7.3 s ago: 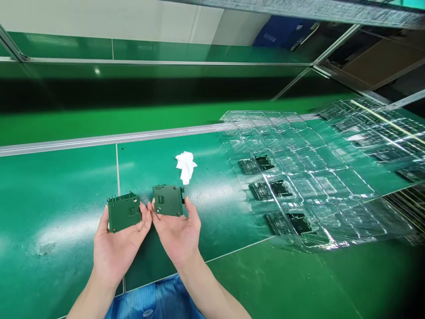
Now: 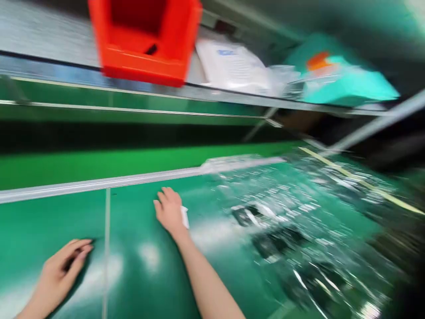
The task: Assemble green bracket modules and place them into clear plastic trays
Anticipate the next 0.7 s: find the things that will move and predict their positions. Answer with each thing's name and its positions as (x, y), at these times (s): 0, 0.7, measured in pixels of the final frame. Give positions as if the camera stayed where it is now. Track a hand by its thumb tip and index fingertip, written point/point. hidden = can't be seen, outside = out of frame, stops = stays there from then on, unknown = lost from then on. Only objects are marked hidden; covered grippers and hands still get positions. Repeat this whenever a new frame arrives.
left hand: (86, 251)/(89, 244) (87, 232)/(95, 229)
right hand: (155, 199)/(155, 196) (154, 190)/(156, 184)

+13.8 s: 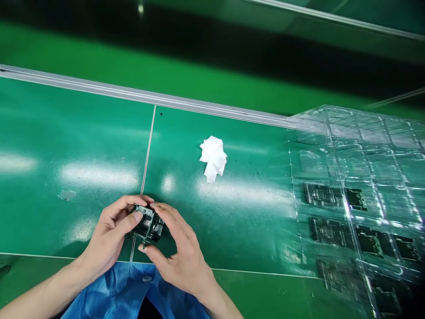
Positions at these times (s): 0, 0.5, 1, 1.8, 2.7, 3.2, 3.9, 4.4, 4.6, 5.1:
green bracket module: (147, 224) (149, 223) (149, 223) (149, 222) (138, 234) (143, 219) (150, 231) (151, 224) (153, 224) (151, 242)
white wiping cloth: (213, 157) (213, 157) (213, 157) (213, 157) (150, 221) (231, 166) stops
left hand: (141, 210)/(144, 204) (149, 213)/(146, 204) (151, 216)/(146, 205) (141, 233)/(145, 197) (138, 240)/(142, 210) (132, 238)/(133, 196) (140, 244)/(142, 203) (136, 238)/(141, 219) (140, 245)/(146, 216) (140, 258)/(149, 214)
right hand: (148, 241)/(152, 205) (149, 237)/(154, 204) (151, 237)/(153, 206) (149, 247)/(162, 205) (151, 221)/(148, 227) (205, 207)/(217, 188) (149, 245)/(158, 206) (146, 258)/(163, 198) (147, 248)/(171, 194) (164, 237)/(173, 219)

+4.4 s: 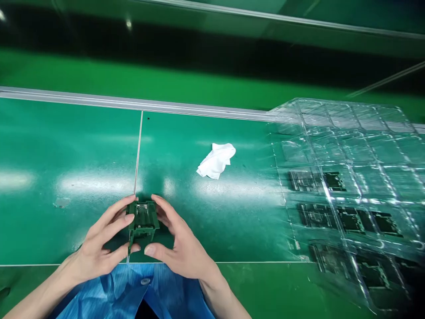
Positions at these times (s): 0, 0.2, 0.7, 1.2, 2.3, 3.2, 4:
green bracket module: (143, 221) (145, 220) (143, 236) (136, 235) (141, 224) (140, 230) (140, 230)
left hand: (130, 236)/(132, 215) (135, 243)/(137, 213) (133, 253)/(140, 210) (134, 246)/(139, 211) (137, 252)/(137, 200) (137, 252)/(137, 204) (138, 247)/(135, 202)
right hand: (139, 253)/(153, 195) (141, 244)/(160, 190) (157, 233)/(160, 211) (155, 239)/(151, 236) (148, 250)/(168, 194) (142, 260)/(153, 205) (144, 256)/(155, 203)

